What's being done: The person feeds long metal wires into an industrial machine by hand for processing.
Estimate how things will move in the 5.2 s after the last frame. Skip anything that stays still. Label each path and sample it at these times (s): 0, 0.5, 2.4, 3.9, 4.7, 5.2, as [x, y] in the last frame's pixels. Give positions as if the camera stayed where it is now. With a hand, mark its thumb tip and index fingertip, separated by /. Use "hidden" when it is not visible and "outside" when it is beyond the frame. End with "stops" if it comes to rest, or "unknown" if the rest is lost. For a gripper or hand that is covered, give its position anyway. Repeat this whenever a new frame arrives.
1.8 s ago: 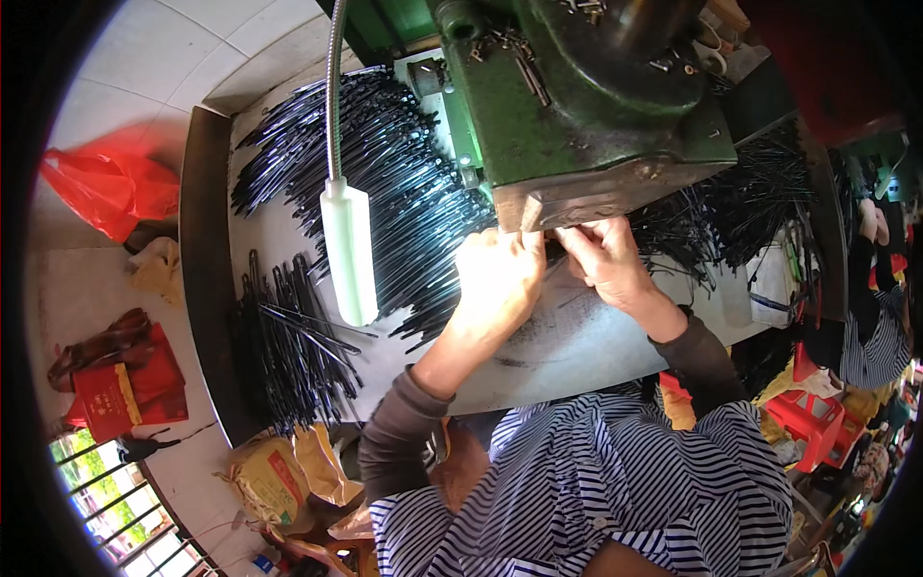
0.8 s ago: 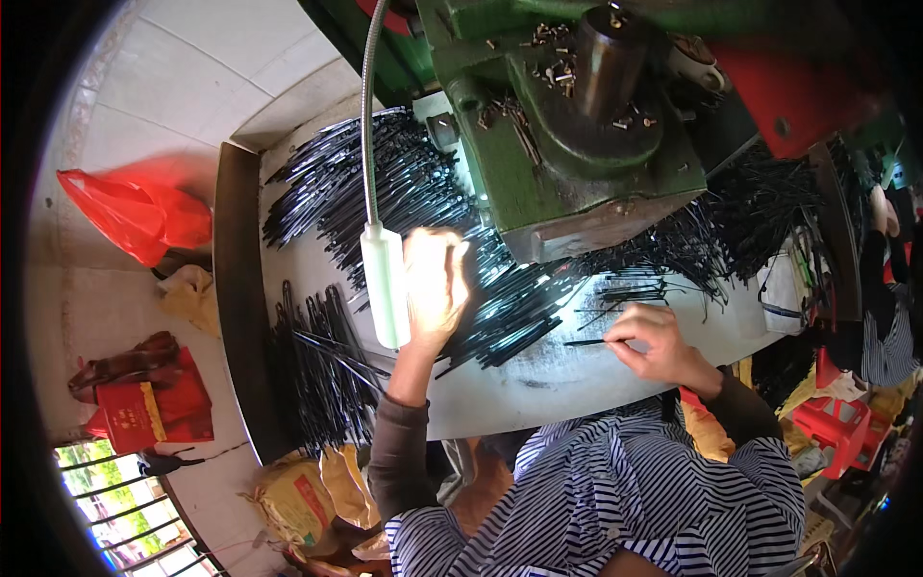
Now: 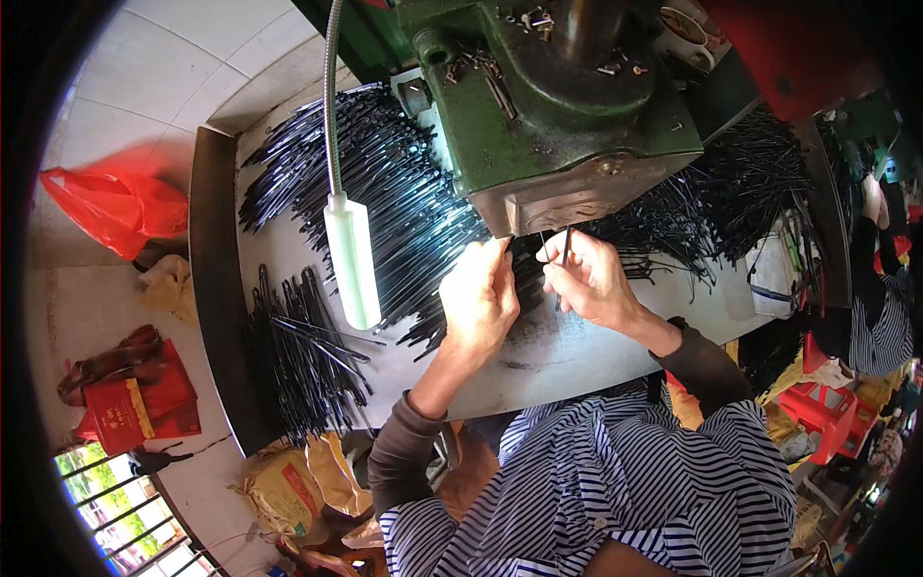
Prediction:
long folding black metal rib: [509, 252] [520, 251] [493, 284] [543, 230] stops
short black metal strut: [562, 265] [576, 249] [542, 258] hidden hidden hidden
left hand: [505, 259]/[509, 235] [508, 255]/[517, 241] [479, 294]/[492, 300] [491, 218]/[500, 219] stops
right hand: [551, 273]/[546, 264] [557, 255]/[554, 251] [540, 245]/[521, 251] [605, 201]/[590, 203] [604, 198]/[591, 196] [605, 204]/[595, 206]

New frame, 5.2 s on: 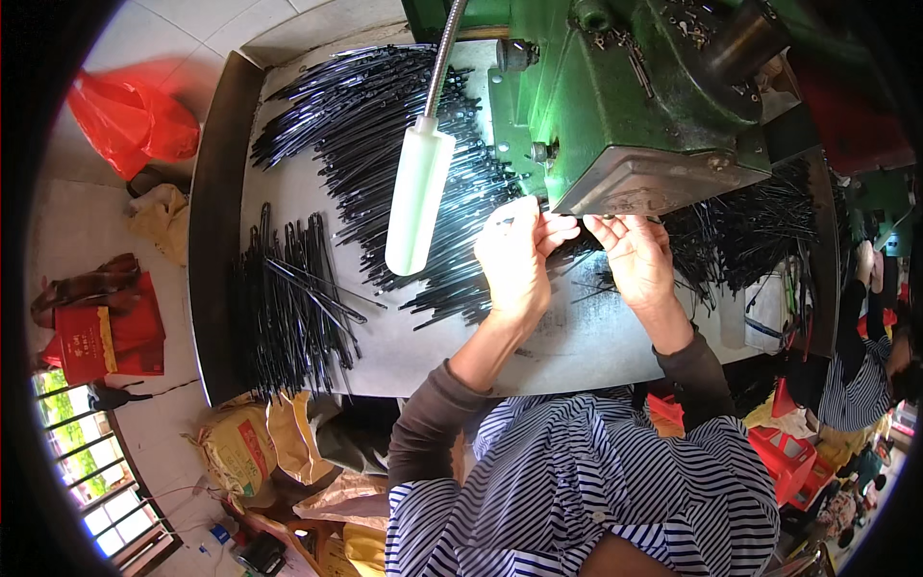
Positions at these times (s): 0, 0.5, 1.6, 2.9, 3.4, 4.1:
long folding black metal rib: [574, 218] [575, 218] [575, 215] [576, 222] [579, 310] hidden
left hand: [532, 202]/[537, 201] [533, 200]/[540, 202] [516, 189]/[525, 187] [517, 198]/[519, 201] [520, 266]/[520, 271] [565, 236]/[565, 234]
right hand: [634, 211]/[625, 210] [636, 206]/[626, 217] [633, 204]/[618, 203] [641, 217]/[626, 211] [766, 309]/[773, 289] [622, 283]/[622, 264]

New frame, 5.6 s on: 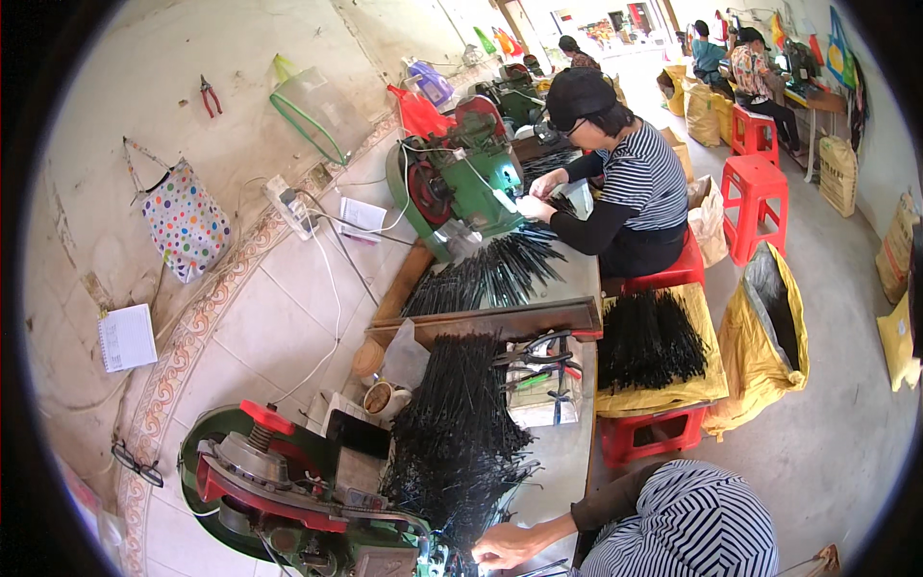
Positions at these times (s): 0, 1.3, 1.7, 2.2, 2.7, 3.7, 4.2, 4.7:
thin black wire: hidden [526, 557] [512, 558] [512, 554] [503, 549] stops
left hand: outside [456, 572]/[457, 571] [454, 566]/[447, 564] [447, 563]/[450, 564] [444, 561]/[452, 560] [445, 558]/[435, 560] [450, 556]/[440, 563] [449, 557]/[435, 557]
right hand: [484, 560]/[489, 558] [464, 561]/[468, 561] [453, 557]/[457, 557] [450, 555]/[453, 556] [447, 550]/[451, 553] [450, 556]/[476, 564] stops

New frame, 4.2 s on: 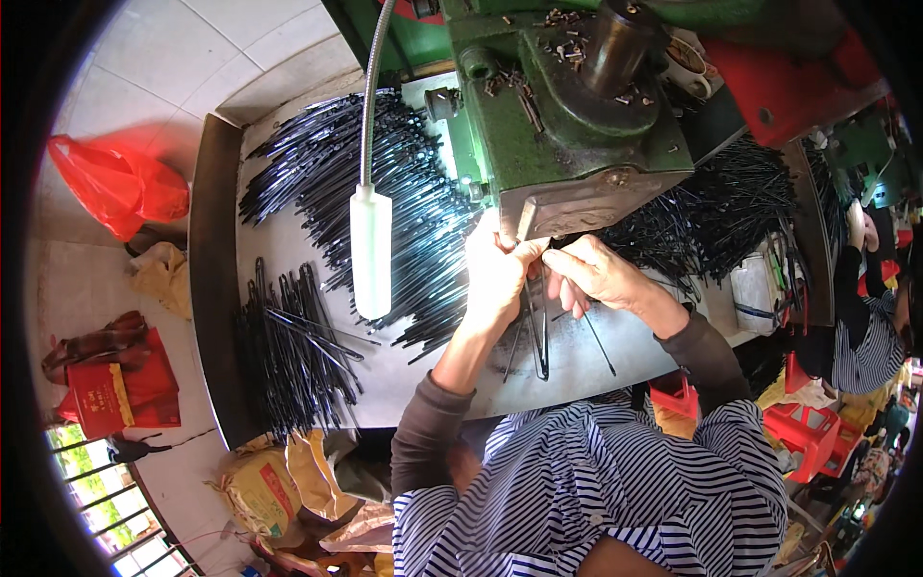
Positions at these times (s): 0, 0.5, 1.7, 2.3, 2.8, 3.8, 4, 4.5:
short black metal strut: hidden hidden hidden hidden [516, 344] [523, 320] [522, 318] [530, 329]
left hand: [543, 242]/[524, 234] [540, 240]/[531, 223] [409, 319]/[397, 305] [501, 348]/[501, 340] [504, 356]/[505, 345] [515, 328]/[515, 329] [505, 327]/[507, 328] [440, 319]/[444, 309]
right hand: [548, 255]/[554, 292] [549, 251]/[555, 284] [609, 277]/[611, 276] [584, 304]/[583, 298] [577, 311]/[578, 305] [533, 308]/[532, 315] [532, 311]/[534, 320] [562, 304]/[558, 302]

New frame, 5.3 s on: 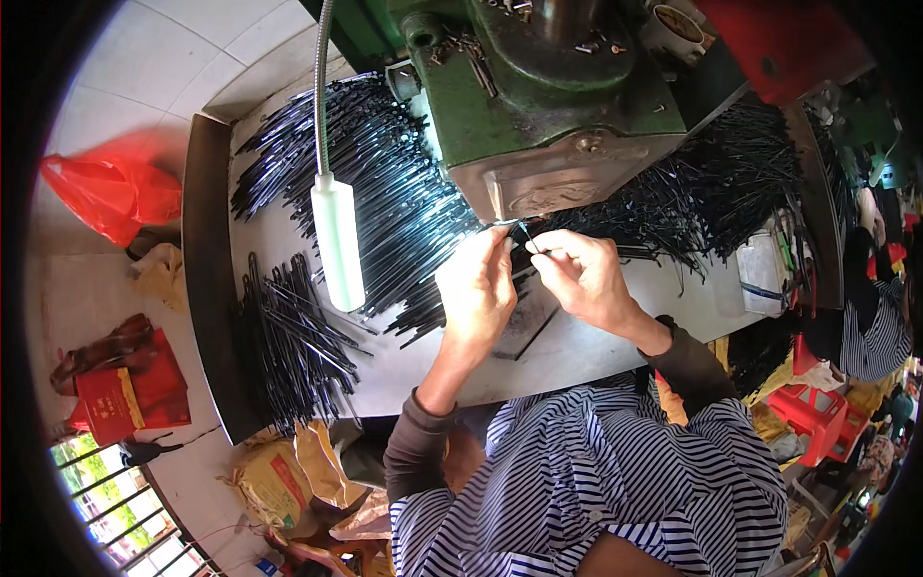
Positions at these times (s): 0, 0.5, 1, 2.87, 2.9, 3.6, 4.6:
bundle of assembled black ribs: [298, 343] [298, 343] [298, 343] [286, 349] [282, 346] [270, 356] [270, 356]
short black metal strut: [508, 245] hidden hidden [553, 297] [557, 299] [568, 301] [561, 252]
left hand: [505, 245]/[506, 229] [515, 223]/[517, 226] [527, 244]/[528, 223] [255, 252]/[253, 257] [257, 254]/[254, 262] [464, 252]/[453, 246] [495, 240]/[496, 220]
right hand: [540, 259]/[536, 247] [545, 234]/[538, 229] [552, 218]/[548, 227] [559, 271]/[549, 289] [561, 272]/[550, 289] [570, 289]/[559, 293] [543, 266]/[543, 260]

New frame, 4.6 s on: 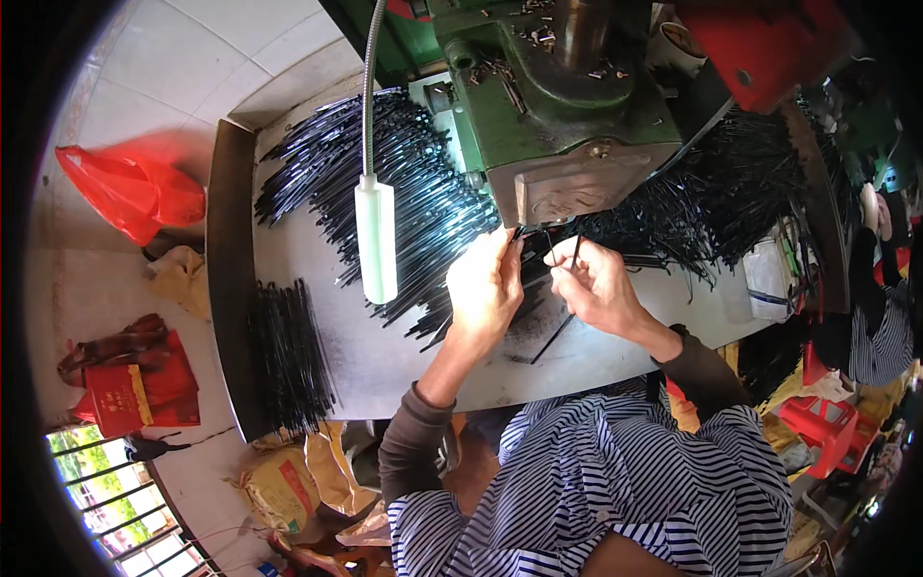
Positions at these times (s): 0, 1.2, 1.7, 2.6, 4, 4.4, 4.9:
short black metal strut: [574, 260] [577, 244] [562, 249] [535, 258] hidden hidden hidden
long folding black metal rib: [515, 242] [523, 242] [531, 254] [503, 272] [554, 227] [576, 313] [549, 321]
left hand: [512, 247]/[513, 229] [525, 238]/[533, 206] [517, 272]/[518, 250] [483, 295]/[486, 297] [483, 233]/[494, 230] [514, 258]/[520, 260] [518, 249]/[526, 254]
right hand: [557, 272]/[557, 267] [558, 249]/[555, 247] [561, 245]/[552, 253] [542, 236]/[522, 245] [615, 223]/[587, 220] [741, 221]/[740, 208] [557, 255]/[552, 246]

